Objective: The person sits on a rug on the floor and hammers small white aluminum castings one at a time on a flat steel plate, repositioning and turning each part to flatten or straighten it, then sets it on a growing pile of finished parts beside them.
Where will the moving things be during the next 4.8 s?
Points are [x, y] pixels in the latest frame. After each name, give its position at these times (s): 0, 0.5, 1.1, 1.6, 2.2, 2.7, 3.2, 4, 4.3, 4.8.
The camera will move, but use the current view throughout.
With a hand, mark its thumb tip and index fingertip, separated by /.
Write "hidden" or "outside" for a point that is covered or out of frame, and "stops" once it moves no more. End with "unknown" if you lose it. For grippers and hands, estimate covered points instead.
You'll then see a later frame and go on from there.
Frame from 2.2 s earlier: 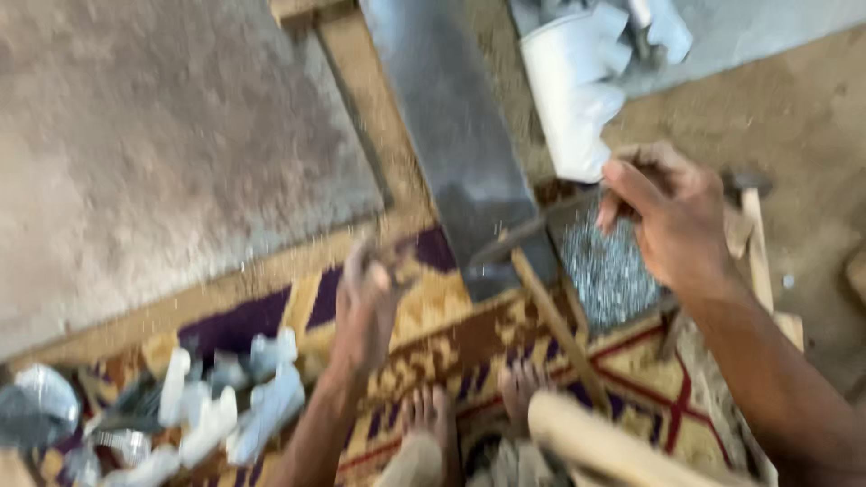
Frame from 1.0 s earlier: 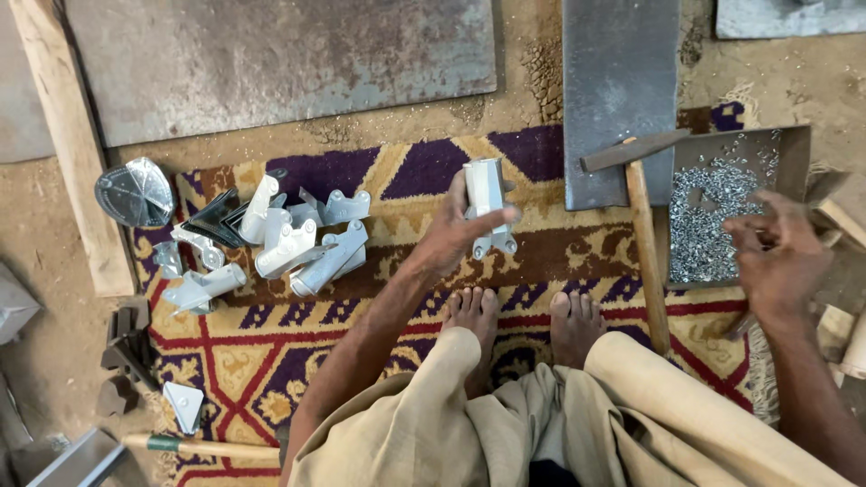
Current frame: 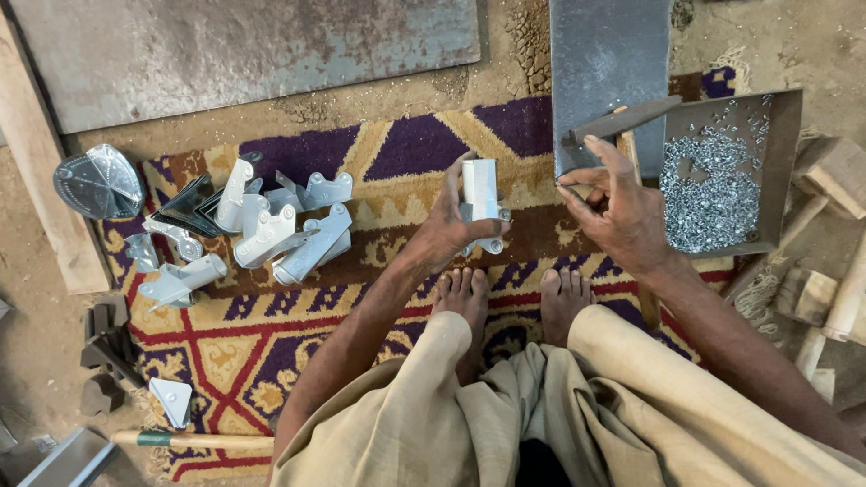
white folded metal bracket: [482, 203] [522, 235] [551, 279] [568, 294] [572, 298] [576, 301] [591, 302] [587, 277] [591, 268] [585, 266]
left hand: [505, 236]/[465, 155] [530, 281]/[516, 173] [565, 264]/[568, 227] [570, 272]/[571, 242] [576, 280]/[575, 259] [582, 278]/[567, 224] [583, 281]/[598, 283] [600, 311]/[576, 250] [601, 300]/[584, 245] [599, 296]/[581, 247]
right hand: [565, 194]/[597, 144] [567, 220]/[576, 180] [587, 239]/[571, 256] [611, 255]/[594, 274] [623, 266]/[597, 277] [643, 212]/[591, 212] [619, 199]/[629, 211] [594, 201]/[615, 206] [656, 180]/[623, 203] [686, 180]/[622, 201]

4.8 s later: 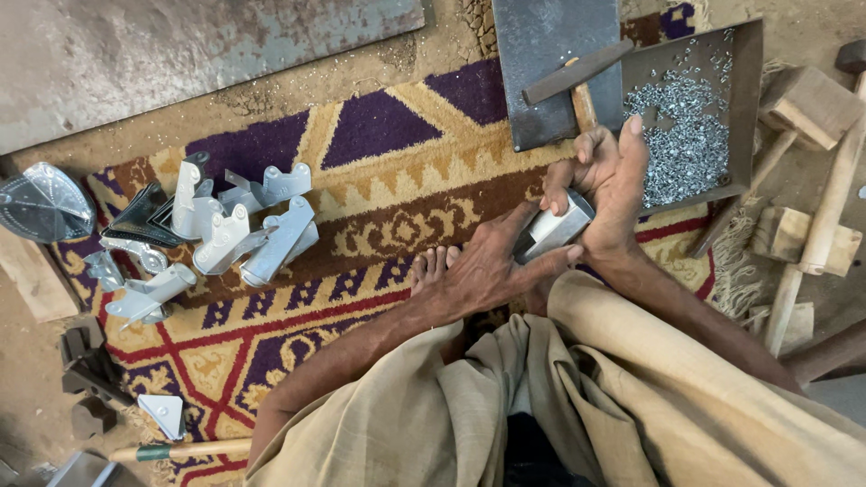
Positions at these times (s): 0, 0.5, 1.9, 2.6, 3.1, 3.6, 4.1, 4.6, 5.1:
white folded metal bracket: [555, 227] [507, 197] [501, 160] [503, 160] [500, 158] stops
wooden-handled cross-peen hammer: [585, 111] [585, 111] [571, 218] [580, 227] [567, 218] [606, 228] [589, 202] [581, 206] [613, 171]
left hand: [570, 257]/[550, 208] [519, 216]/[502, 188] [512, 179]/[495, 152] [512, 181]/[499, 149] [511, 185]/[498, 145] [509, 191]/[513, 158] [512, 185]/[494, 143] stops
right hand: [648, 124]/[586, 154] [602, 151]/[621, 148] [593, 235]/[591, 242] [604, 233]/[605, 217] [591, 227]/[598, 241] [601, 227]/[603, 224] [603, 224]/[597, 226] [580, 226]/[598, 238] [615, 191]/[611, 214]

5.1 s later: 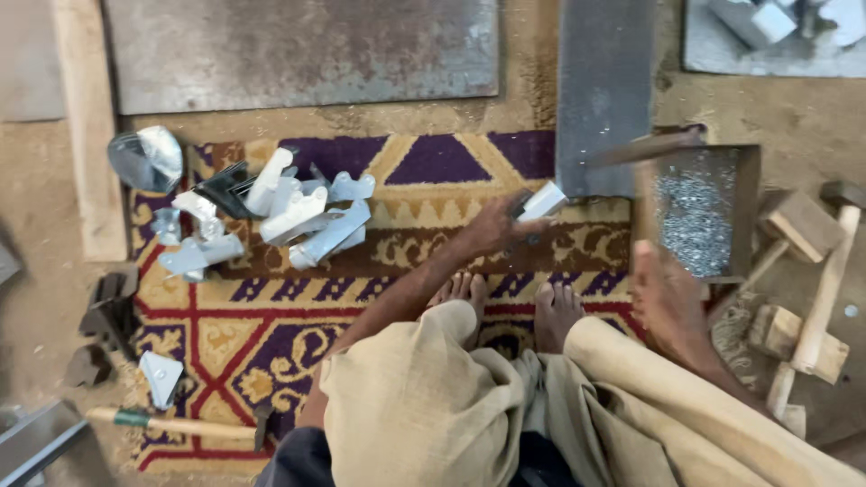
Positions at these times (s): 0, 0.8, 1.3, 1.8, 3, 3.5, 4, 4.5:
white folded metal bracket: [540, 203] [542, 202] [541, 202] [538, 201] [530, 187] [528, 233] [581, 200] [583, 106]
wooden-handled cross-peen hammer: [647, 210] [602, 240] [625, 234] [612, 246] [645, 144] [645, 144] [645, 144] [622, 167]
left hand: [548, 224]/[539, 192] [546, 224]/[538, 196] [546, 225]/[537, 193] [542, 225]/[530, 190] [562, 194]/[541, 171] [540, 198]/[532, 200] [540, 189]/[525, 146] [607, 117]/[595, 92]
right hand: [642, 239]/[634, 262] [607, 273]/[612, 266] [630, 266]/[626, 277] [619, 288]/[620, 297] [548, 222]/[548, 205] [547, 232]/[554, 231] [592, 209]/[579, 211] [623, 232]/[622, 260]

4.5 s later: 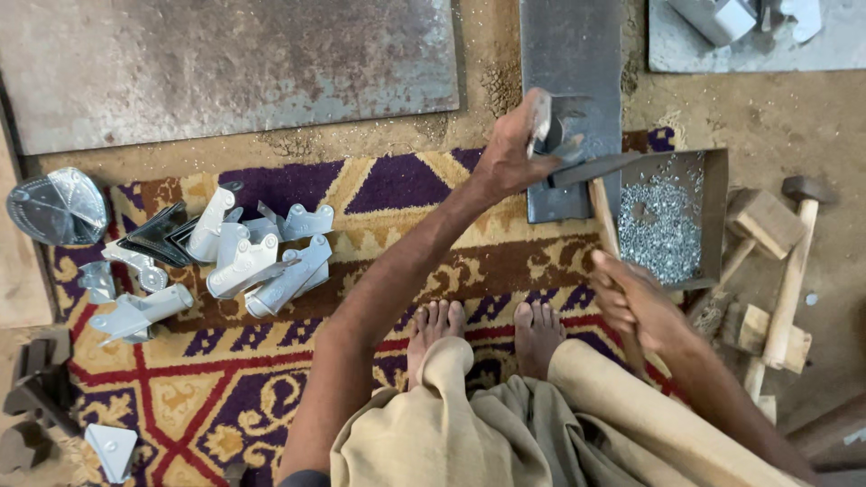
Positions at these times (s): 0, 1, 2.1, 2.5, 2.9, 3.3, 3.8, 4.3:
white folded metal bracket: [552, 127] [547, 131] [509, 155] [503, 168] [506, 188] [507, 199] [492, 192] [509, 191]
wooden-handled cross-peen hammer: [606, 233] [616, 213] [602, 188] [625, 213] [629, 208] stops
left hand: [578, 138]/[563, 112] [574, 145]/[567, 117] [518, 170]/[512, 130] [521, 189]/[513, 158] [519, 191]/[519, 172] [519, 200]/[516, 177] [514, 198]/[511, 182] [523, 202]/[523, 187]
right hand: [600, 254]/[601, 283] [627, 253]/[630, 255] [604, 238]/[600, 238] [607, 248]/[591, 277] [632, 277]/[641, 279] [654, 271]/[667, 253] [591, 207]/[638, 166] [547, 207]/[571, 166]

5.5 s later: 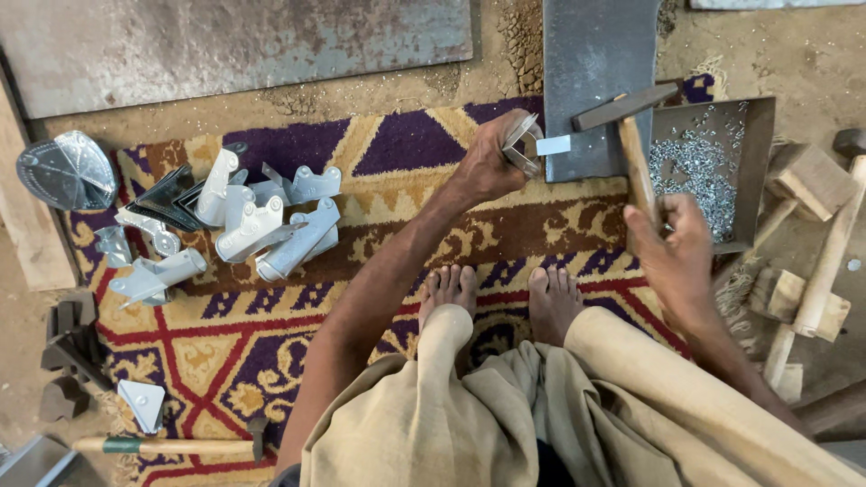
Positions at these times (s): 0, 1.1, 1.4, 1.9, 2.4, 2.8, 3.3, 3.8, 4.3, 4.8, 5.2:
white folded metal bracket: [526, 143] [526, 145] [525, 145] [533, 134] [533, 117] [561, 115] [556, 104] [543, 114] [500, 122] [173, 267] [156, 231]
wooden-handled cross-peen hammer: [639, 173] [650, 209] [635, 203] [670, 167] [667, 182] [635, 194] [695, 195] [652, 201] [625, 181] [634, 176] [634, 176]
left hand: [531, 162]/[535, 140] [535, 159]/[537, 140] [529, 161]/[534, 141] [535, 157]/[531, 124] [536, 139]/[517, 99] [561, 158]/[553, 83] [542, 64]/[522, 64] [535, 82]/[534, 87] [475, 59]/[516, 80] [359, 213]/[299, 190] [281, 196]/[247, 188]
right hand: [630, 211]/[641, 214] [633, 236]/[629, 249] [628, 231]/[625, 250] [665, 229]/[648, 250] [652, 230]/[644, 244] [637, 232]/[629, 250] [677, 242]/[671, 260] [659, 242]/[649, 266] [629, 199]/[608, 228] [771, 127]/[751, 145] outside

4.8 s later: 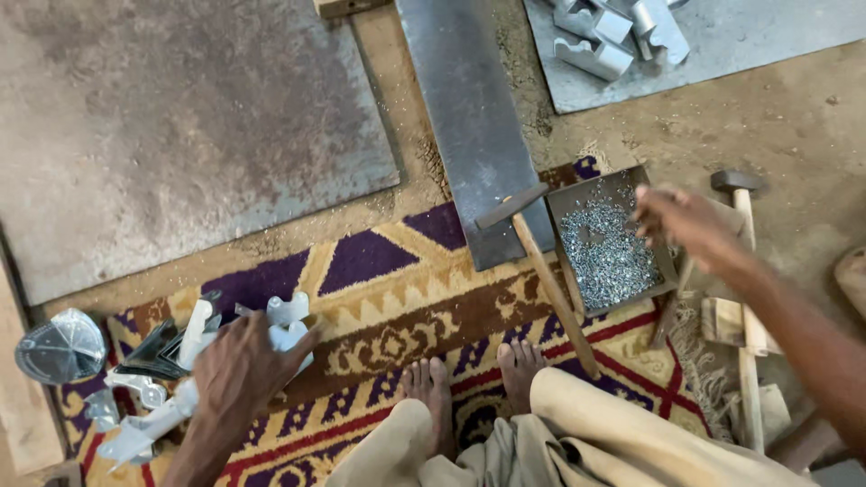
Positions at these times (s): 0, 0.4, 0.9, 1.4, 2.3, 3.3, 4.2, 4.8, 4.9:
white folded metal bracket: [152, 426] [141, 390] [181, 400] stops
white folded metal bracket: [593, 58] [593, 58] [580, 57] [402, 226] [414, 271] [403, 288] [467, 336] [485, 362] [488, 362]
left hand: [321, 336]/[267, 326] [257, 331]/[225, 330] [398, 262]/[375, 248] [370, 220]/[389, 207] [411, 277]/[406, 267] [383, 281]/[388, 274] [481, 368]/[463, 273] [492, 339]/[490, 316] [493, 339]/[490, 309]
right hand: [642, 194]/[637, 209] [633, 86]/[638, 90] [610, 68]/[606, 72] [607, 201]/[611, 201] [583, 206]/[584, 196] [486, 279]/[492, 238] [489, 302]/[486, 307] [528, 319]/[518, 339] [531, 322]/[525, 343]

